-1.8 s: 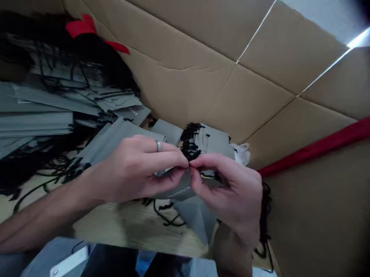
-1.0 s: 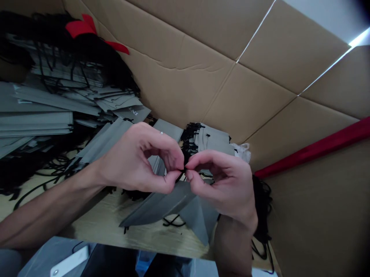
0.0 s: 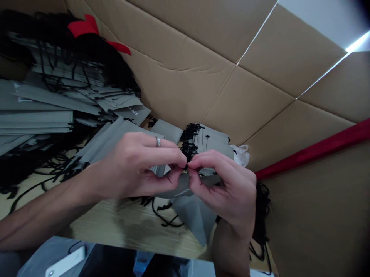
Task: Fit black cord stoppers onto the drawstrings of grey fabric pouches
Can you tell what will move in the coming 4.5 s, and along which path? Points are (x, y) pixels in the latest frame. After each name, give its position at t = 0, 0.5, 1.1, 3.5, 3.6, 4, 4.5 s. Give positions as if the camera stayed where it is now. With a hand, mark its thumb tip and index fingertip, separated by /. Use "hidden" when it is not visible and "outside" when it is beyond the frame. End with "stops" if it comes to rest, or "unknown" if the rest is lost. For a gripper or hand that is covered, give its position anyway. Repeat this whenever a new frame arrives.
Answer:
grey INTEX drawstring pouch: (176, 189) (178, 196) (178, 189) (159, 212) (160, 215) (159, 215) (163, 208)
left hand: (182, 165)/(182, 171) (182, 161)/(185, 163) (184, 163)/(192, 163) (170, 184)/(172, 182) unknown
right hand: (194, 167)/(188, 173) (196, 158)/(190, 163) (198, 158)/(191, 164) (194, 191)/(204, 163) (195, 186)/(206, 164) (194, 174)/(199, 165) (197, 167)/(206, 171)

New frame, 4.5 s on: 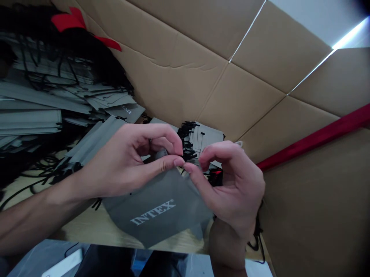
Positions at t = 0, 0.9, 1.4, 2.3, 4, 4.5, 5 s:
grey INTEX drawstring pouch: (155, 204) (168, 193) (171, 195) (173, 199) (139, 232) (144, 223) (139, 221)
left hand: (190, 163)/(182, 160) (177, 161)/(177, 171) (173, 171)/(183, 175) (185, 170)/(162, 184) unknown
right hand: (189, 163)/(197, 167) (191, 171)/(187, 172) (191, 169)/(189, 169) (200, 165)/(209, 152) (181, 196)/(193, 179) (185, 180)/(190, 162) (199, 167)/(198, 171)

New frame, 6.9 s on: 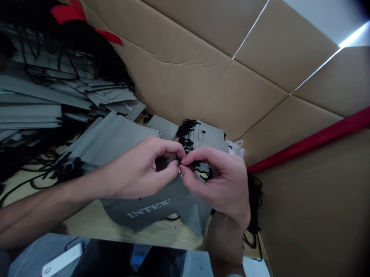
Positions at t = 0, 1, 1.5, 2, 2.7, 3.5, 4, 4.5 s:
grey INTEX drawstring pouch: (147, 205) (147, 206) (152, 215) (139, 228) (148, 224) (147, 202) (159, 199) (157, 219)
left hand: (178, 166)/(180, 176) (170, 155)/(169, 173) (182, 163)/(179, 173) (179, 164)/(176, 179) (177, 167)/(173, 184) (181, 168)/(173, 181) (174, 161)/(170, 178) (170, 171)/(162, 190)
right hand: (185, 166)/(181, 170) (176, 179)/(189, 159) (184, 162)/(190, 161) (184, 161)/(191, 163) (180, 165)/(188, 167) (187, 158)/(188, 162) (178, 166)/(180, 165) (167, 187)/(184, 175)

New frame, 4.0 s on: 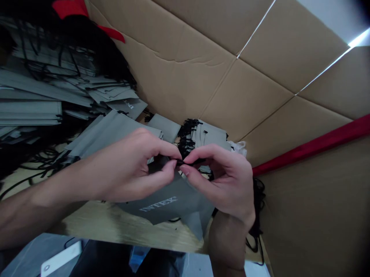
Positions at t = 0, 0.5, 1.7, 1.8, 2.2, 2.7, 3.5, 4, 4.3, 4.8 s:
grey INTEX drawstring pouch: (160, 202) (158, 225) (128, 209) (128, 210) (127, 199) (124, 188) (120, 184) (128, 184) (128, 184) (131, 188)
grey drawstring pouch: (197, 221) (197, 221) (197, 221) (197, 221) (197, 221) (197, 221) (197, 221) (197, 221) (193, 210) hidden
left hand: (177, 162)/(172, 179) (172, 173)/(164, 193) (179, 161)/(185, 168) (179, 159)/(179, 167) (176, 160)/(176, 168) (160, 154)/(162, 162) (146, 158)/(150, 163) (155, 146)/(158, 154) (157, 145)/(159, 148) (162, 145)/(166, 152)
right hand: (181, 167)/(183, 166) (170, 190)/(187, 177) (189, 164)/(193, 160) (191, 163)/(192, 160) (188, 154)/(184, 158) (172, 174)/(175, 169) (167, 189)/(169, 181) (169, 194)/(172, 192) (181, 187)/(173, 186) (182, 161)/(181, 163)

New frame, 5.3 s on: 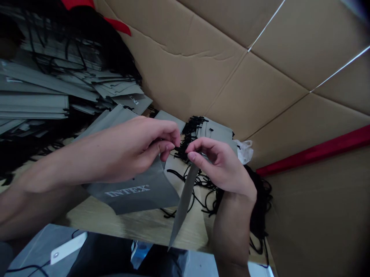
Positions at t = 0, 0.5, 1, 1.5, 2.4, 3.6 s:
grey INTEX drawstring pouch: (134, 189) (135, 189) (135, 190) (150, 187) (177, 172) (183, 191)
grey drawstring pouch: (184, 200) (186, 200) (186, 201) (198, 188) (196, 199) (196, 199)
left hand: (170, 144)/(170, 155) (169, 146)/(169, 155) (168, 146)/(167, 155) (174, 144)/(176, 149) (191, 137)/(197, 143) unknown
right hand: (186, 153)/(185, 155) (185, 153)/(186, 154) (184, 152)/(185, 154) (192, 150)/(188, 149) (202, 148)/(201, 145) (198, 168)/(192, 176)

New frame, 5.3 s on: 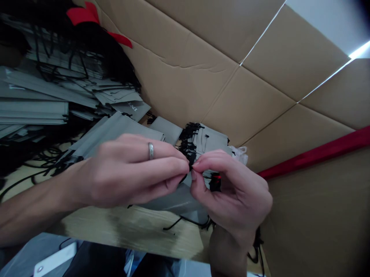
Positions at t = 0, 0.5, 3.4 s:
grey INTEX drawstring pouch: (172, 200) (179, 188) (150, 205)
right hand: (197, 168)/(191, 176) (198, 165)/(191, 176) (192, 174)/(197, 165)

